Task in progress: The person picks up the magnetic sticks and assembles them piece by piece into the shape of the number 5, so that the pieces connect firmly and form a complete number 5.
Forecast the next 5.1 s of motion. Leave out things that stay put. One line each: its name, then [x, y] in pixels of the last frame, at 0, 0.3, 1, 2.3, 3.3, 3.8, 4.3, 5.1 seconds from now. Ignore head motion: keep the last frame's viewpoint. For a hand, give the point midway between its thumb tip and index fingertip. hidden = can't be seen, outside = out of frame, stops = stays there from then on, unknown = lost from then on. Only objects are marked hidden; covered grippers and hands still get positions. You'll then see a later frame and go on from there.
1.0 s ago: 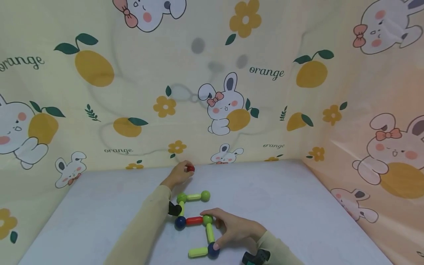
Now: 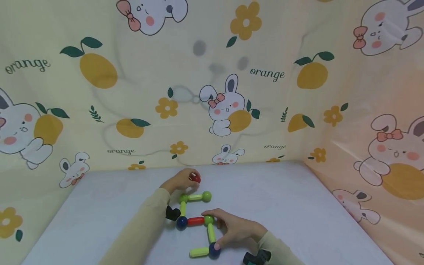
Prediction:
red magnetic ball: [195, 177] [192, 177] [185, 188] [172, 217] [174, 231] [177, 237] [181, 246] [183, 251]
left hand: [203, 182] [201, 181] [193, 188] [181, 217] [183, 231] [185, 238] [189, 247] [190, 251]

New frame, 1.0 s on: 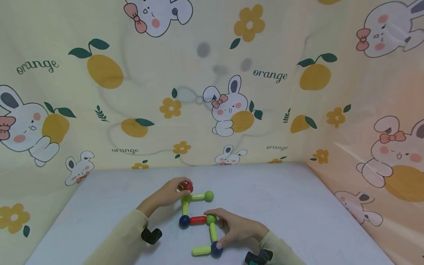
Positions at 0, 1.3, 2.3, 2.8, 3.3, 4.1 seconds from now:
red magnetic ball: [187, 187] [176, 215] [177, 229] [180, 235] [184, 244] [186, 249]
left hand: [196, 188] [184, 216] [186, 230] [188, 236] [192, 246] [193, 250]

